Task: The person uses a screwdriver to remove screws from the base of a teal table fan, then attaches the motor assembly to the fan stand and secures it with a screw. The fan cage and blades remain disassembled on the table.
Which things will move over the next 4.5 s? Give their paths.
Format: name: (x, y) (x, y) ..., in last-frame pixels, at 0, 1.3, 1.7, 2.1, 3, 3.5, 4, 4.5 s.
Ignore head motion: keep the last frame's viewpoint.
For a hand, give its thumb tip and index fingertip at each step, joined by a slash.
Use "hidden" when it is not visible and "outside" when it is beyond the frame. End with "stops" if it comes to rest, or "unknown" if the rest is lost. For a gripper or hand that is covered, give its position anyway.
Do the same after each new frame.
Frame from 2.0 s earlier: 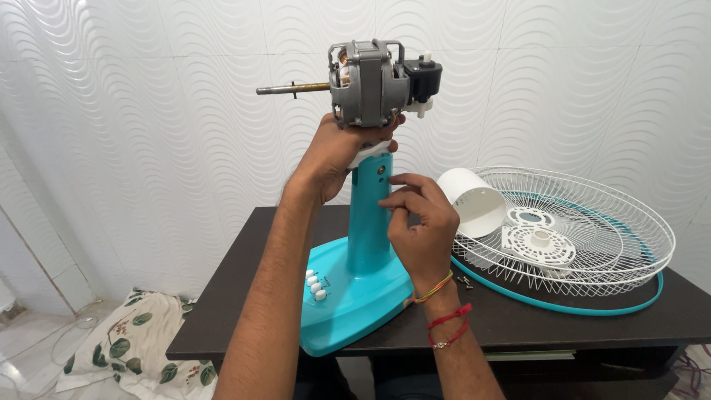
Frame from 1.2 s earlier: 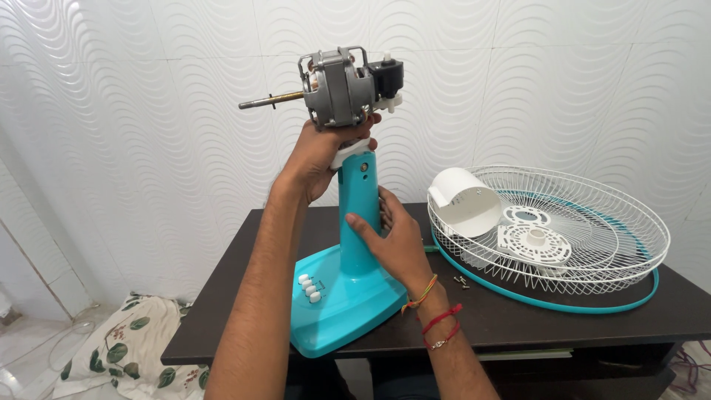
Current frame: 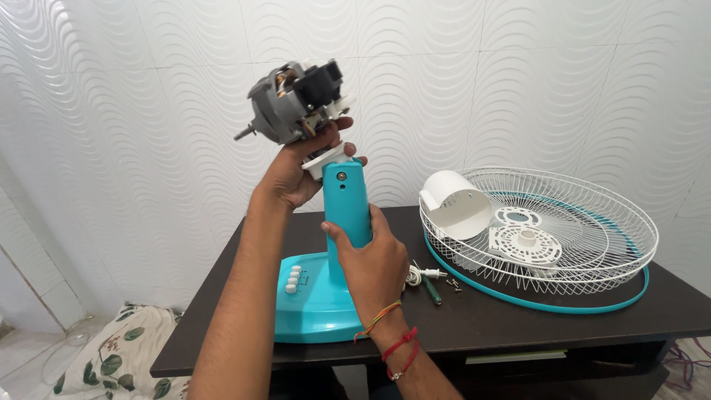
teal table fan with exposed motor: (345, 213) (347, 214) (349, 217) (347, 218) (336, 208) (328, 210) (328, 214) (326, 217)
bundled white power cord with plug: (416, 274) (416, 274) (416, 274) (401, 269) (393, 282) (385, 304) (382, 318) (382, 319)
left hand: (336, 130)/(347, 123) (336, 160)/(300, 157) (366, 180)/(290, 162) (363, 182)/(292, 164) (355, 170)/(300, 154) (347, 171)/(298, 150) (347, 177)/(308, 153) (344, 182)/(299, 155)
right hand: (323, 225)/(360, 211) (325, 228)/(364, 208) (391, 253)/(391, 238) (406, 283)/(403, 259) (394, 276)/(401, 266) (383, 298)/(391, 286) (369, 314)/(386, 302) (370, 314)/(387, 294)

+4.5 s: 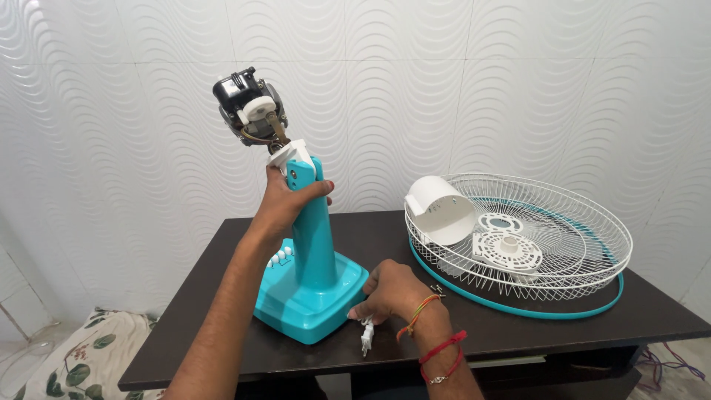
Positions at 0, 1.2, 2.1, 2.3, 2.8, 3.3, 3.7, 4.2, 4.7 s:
teal table fan with exposed motor: (311, 220) (306, 219) (318, 221) (317, 219) (315, 227) (298, 224) stops
bundled white power cord with plug: (368, 326) (343, 336) (335, 344) (333, 344) (326, 348) (303, 348) (286, 347) (275, 349) (275, 349)
left hand: (330, 185)/(284, 157) (320, 169)/(271, 147) (339, 171)/(311, 146) (345, 154)/(308, 146) (330, 161)/(309, 149) (313, 162)/(307, 150) (308, 160)/(311, 150) (309, 162)/(322, 155) (319, 142)/(321, 155)
right hand: (354, 318)/(372, 297) (339, 337)/(354, 325) (328, 334)/(344, 326) (326, 331)/(341, 326) (330, 346)/(344, 324) (310, 358)/(315, 329) (306, 359)/(308, 329) (376, 297)/(384, 280) (395, 304)/(408, 288)

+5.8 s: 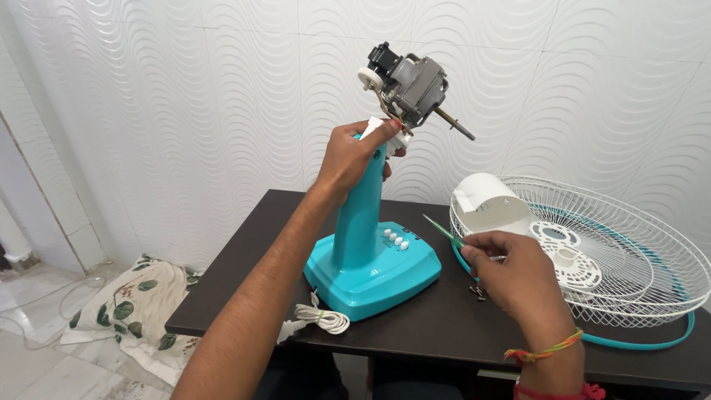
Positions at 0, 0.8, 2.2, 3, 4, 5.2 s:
green-handled screwdriver: (454, 239) (401, 202) (404, 188) (399, 188) (397, 186) (388, 165)
left hand: (396, 125)/(398, 138) (383, 109)/(400, 140) (351, 125)/(391, 149) (352, 129)/(384, 148) (353, 129)/(389, 153) (340, 136)/(383, 169)
right hand: (467, 251)/(469, 246) (413, 208)/(414, 195) (404, 201)/(417, 184) (401, 204)/(408, 188) (403, 204)/(409, 187) (393, 175)/(400, 165)

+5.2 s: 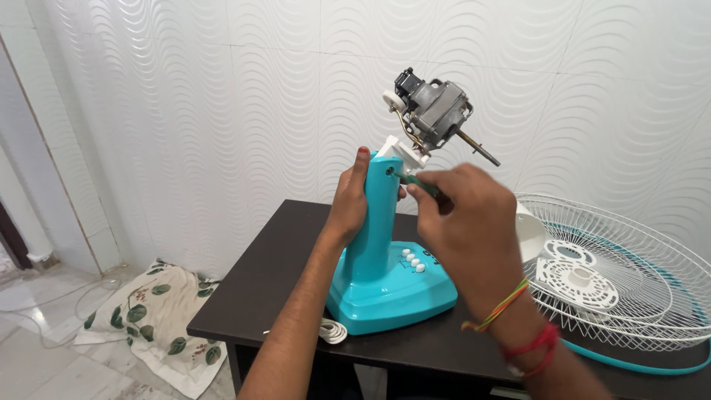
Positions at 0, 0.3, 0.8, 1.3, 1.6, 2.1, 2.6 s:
left hand: (360, 149)/(399, 182) (361, 149)/(402, 173) (388, 93)/(392, 156) (378, 98)/(403, 130) (374, 104)/(404, 151) (395, 192)/(391, 196) (402, 203)/(387, 191)
right hand: (413, 189)/(420, 180) (428, 189)/(421, 173) (415, 191)/(426, 190) (408, 176)/(414, 189) (412, 170)/(416, 179) (404, 187)/(419, 187) (403, 174)/(408, 188)

